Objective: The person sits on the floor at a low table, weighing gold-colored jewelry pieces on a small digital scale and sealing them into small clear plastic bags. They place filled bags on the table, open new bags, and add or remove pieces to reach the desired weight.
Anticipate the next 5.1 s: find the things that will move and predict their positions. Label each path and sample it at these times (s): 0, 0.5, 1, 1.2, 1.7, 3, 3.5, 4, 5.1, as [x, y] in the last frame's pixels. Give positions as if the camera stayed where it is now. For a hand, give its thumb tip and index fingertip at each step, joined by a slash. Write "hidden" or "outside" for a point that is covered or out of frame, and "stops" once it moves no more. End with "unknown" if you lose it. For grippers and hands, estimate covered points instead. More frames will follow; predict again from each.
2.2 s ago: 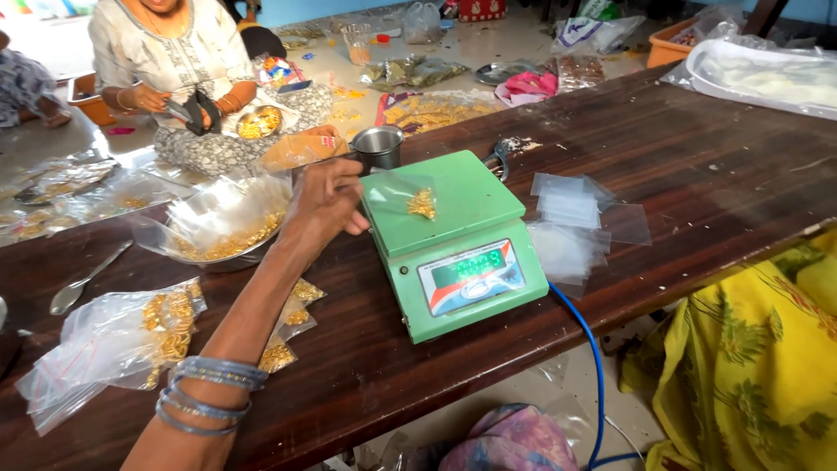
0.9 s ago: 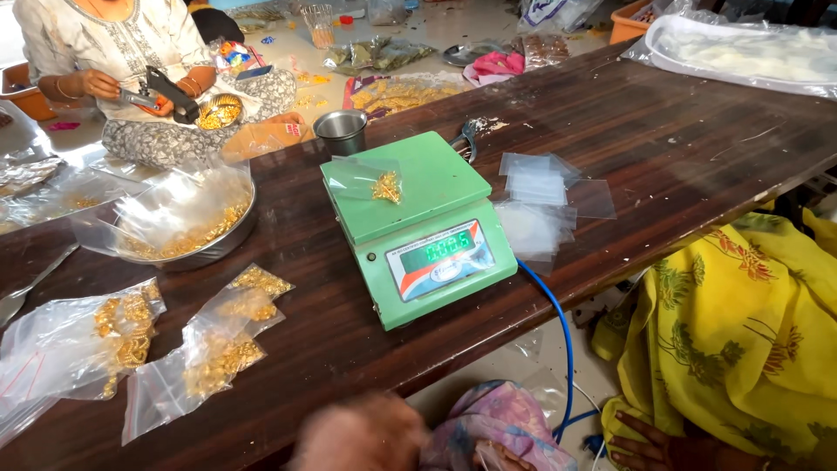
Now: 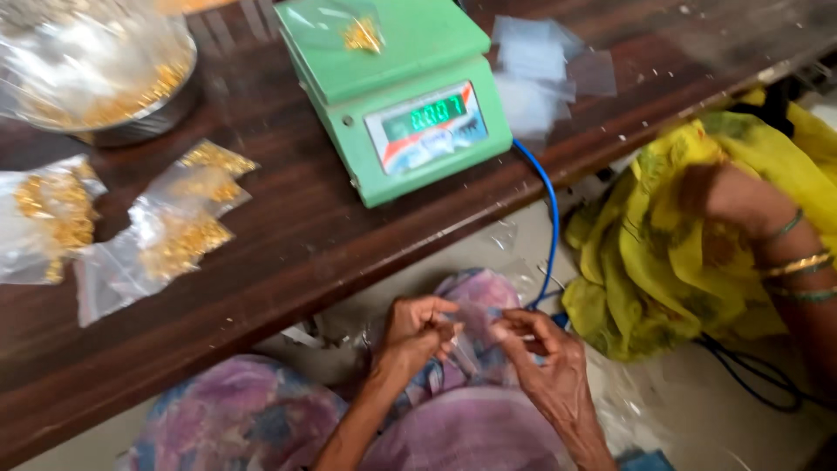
small clear zip bag with a few gold pieces: [471, 340] [463, 372] [459, 362] [458, 358] [454, 349] [446, 313] [456, 301] [468, 308] [457, 332]
left hand: [459, 329]/[458, 312] [480, 341]/[472, 336] [477, 322]/[473, 329] [478, 324]/[474, 321] [471, 320]/[476, 314] [441, 292]/[438, 292] [437, 290]/[450, 291] [451, 305]/[448, 297] [442, 322]/[441, 329]
right hand: [500, 329]/[503, 315] [500, 373]/[488, 357] [767, 124]/[762, 122] [636, 258]/[632, 253] [502, 375]/[476, 345] [457, 315]/[457, 309] [504, 277]/[459, 292] [474, 302]/[454, 295] [464, 327]/[447, 317]

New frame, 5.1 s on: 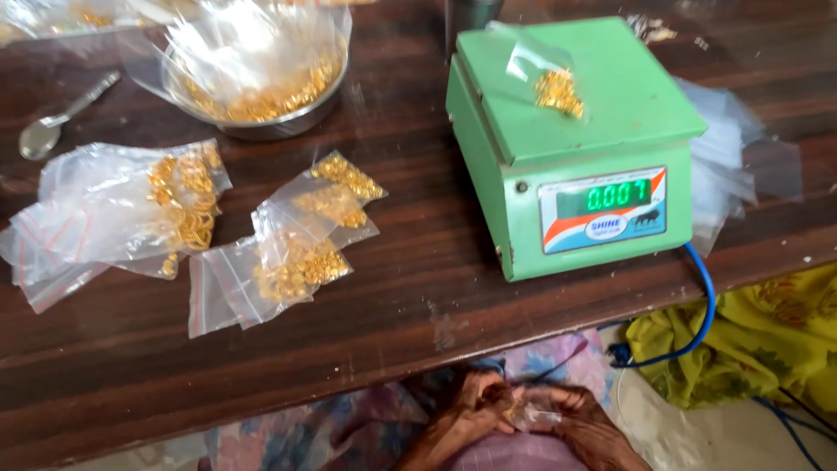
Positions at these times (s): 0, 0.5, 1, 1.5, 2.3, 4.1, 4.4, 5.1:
clear plastic bag of gold pieces: [539, 76] [539, 76] [539, 76] [539, 76] [539, 76] [545, 82] [493, 164] [451, 293]
small clear zip bag with a few gold pieces: [528, 415] [520, 436] [511, 427] [504, 414] [508, 397] [489, 375] [489, 375] hidden
left hand: [512, 396]/[507, 401] [510, 440]/[508, 411] [502, 435]/[504, 411] [498, 425]/[503, 411] [490, 412]/[501, 383] [552, 59]/[526, 91] [484, 141]/[398, 210] [433, 340]/[417, 329]
right hand: [543, 417]/[521, 394] [535, 439]/[517, 424] [532, 403]/[519, 425] [546, 435]/[527, 409] [554, 399]/[545, 387] unknown

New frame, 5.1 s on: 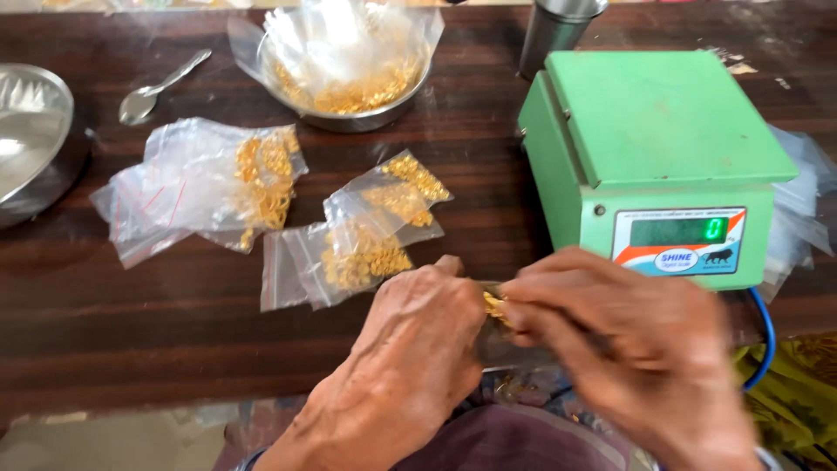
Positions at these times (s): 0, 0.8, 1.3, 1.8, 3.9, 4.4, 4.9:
clear plastic bag of gold pieces: [493, 311] [471, 317] [526, 349] [551, 340] [583, 116] stops
left hand: [468, 356]/[452, 343] [469, 347]/[478, 295] [506, 345]/[507, 311] [535, 343]/[537, 305] [568, 101]/[491, 71] [555, 116]/[486, 69] [452, 470]/[443, 446]
right hand: [520, 309]/[510, 289] [512, 348]/[484, 306] [539, 447]/[542, 413] [515, 430]/[512, 399] unknown

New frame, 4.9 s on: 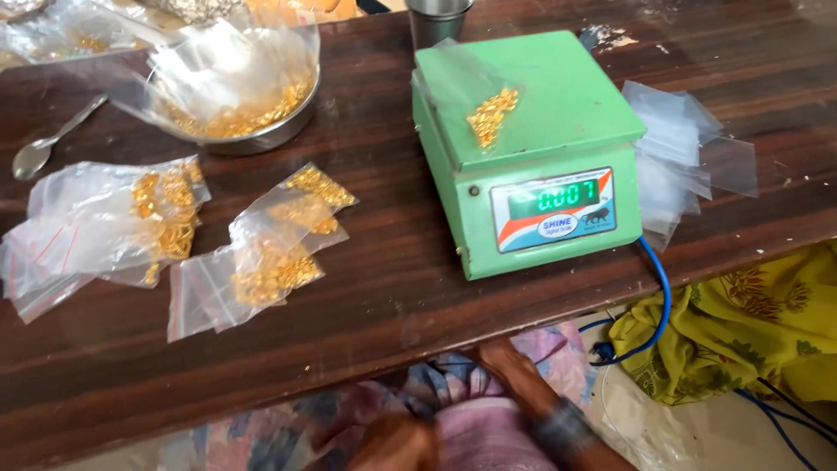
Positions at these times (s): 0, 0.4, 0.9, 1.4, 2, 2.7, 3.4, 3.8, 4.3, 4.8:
small clear zip bag with a few gold pieces: hidden hidden hidden hidden [445, 391] [426, 397] [434, 429] [472, 461] outside outside
left hand: outside/[401, 454] [426, 404]/[421, 391] [421, 416]/[416, 404] [442, 395]/[440, 385] [428, 394]/[435, 383] [424, 393]/[428, 378] [433, 416]/[443, 418] [482, 449]/[494, 455] outside [468, 470]/outside
right hand: [482, 343]/[471, 331] [467, 355]/[455, 349] [479, 384]/[468, 379] [462, 360]/[454, 355] [453, 390]/[458, 387] [560, 381]/[551, 386] [541, 416]/[536, 403] [586, 380]/[547, 387] [552, 396]/[539, 387] [473, 397]/[477, 387]

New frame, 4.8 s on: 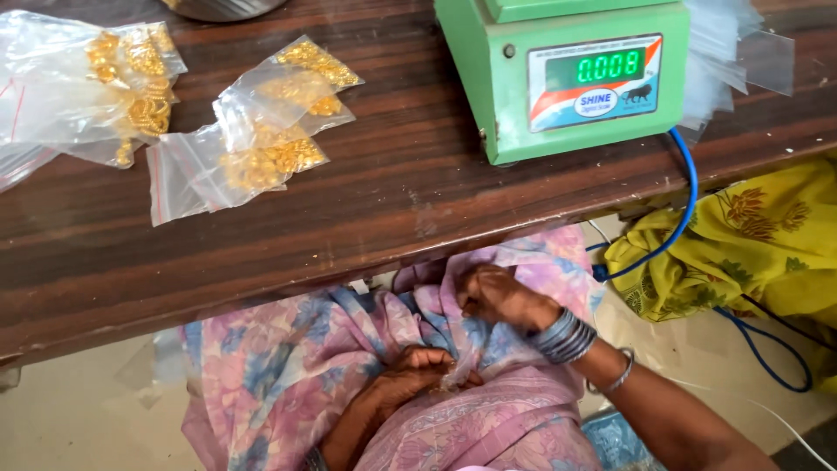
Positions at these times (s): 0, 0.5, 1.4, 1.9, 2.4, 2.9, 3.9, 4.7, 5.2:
small clear zip bag with a few gold pieces: [454, 375] [444, 331] [539, 339] [541, 331] [555, 329] [304, 255] [297, 201] [356, 179] [385, 179]
left hand: [452, 372]/[459, 376] [438, 324]/[454, 325] [469, 379]/[462, 379] [483, 323]/[464, 303] [434, 366]/[429, 359] [273, 263]/[282, 225] [255, 185]/[243, 156] [342, 163]/[343, 128] [366, 184]/[386, 127]
right hand: [459, 309]/[463, 300] [502, 306]/[487, 307] [554, 329]/[581, 348] [558, 326]/[566, 335] [590, 328]/[609, 359] [327, 191]/[358, 246] [332, 181]/[348, 188] outside outside

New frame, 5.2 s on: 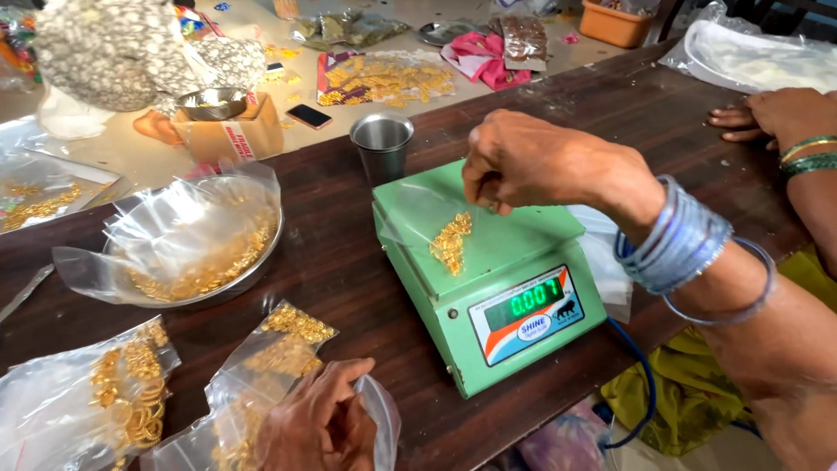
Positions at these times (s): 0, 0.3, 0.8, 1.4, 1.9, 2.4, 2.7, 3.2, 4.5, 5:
clear plastic bag of gold pieces: [434, 229] [434, 229] [440, 237] [470, 238] stops
small clear zip bag with a few gold pieces: [377, 416] [385, 412] [378, 417] [374, 412] [371, 411] [367, 440] [367, 447] [356, 451] [339, 456] [369, 440]
left hand: [359, 425]/[368, 363] [360, 428]/[380, 361] [358, 436]/[372, 370] [361, 397]/[363, 350] [349, 385]/[356, 350] [333, 425]/[343, 390] [350, 457]/[346, 394] [337, 455]/[344, 417] outside/[314, 411] [345, 456]/[339, 462]
right hand: [485, 198]/[481, 201] [372, 154]/[363, 155] [401, 192]/[381, 202] [451, 181]/[438, 196] [440, 183]/[429, 201] outside outside outside [374, 455]/[353, 441] [384, 433]/[360, 427]

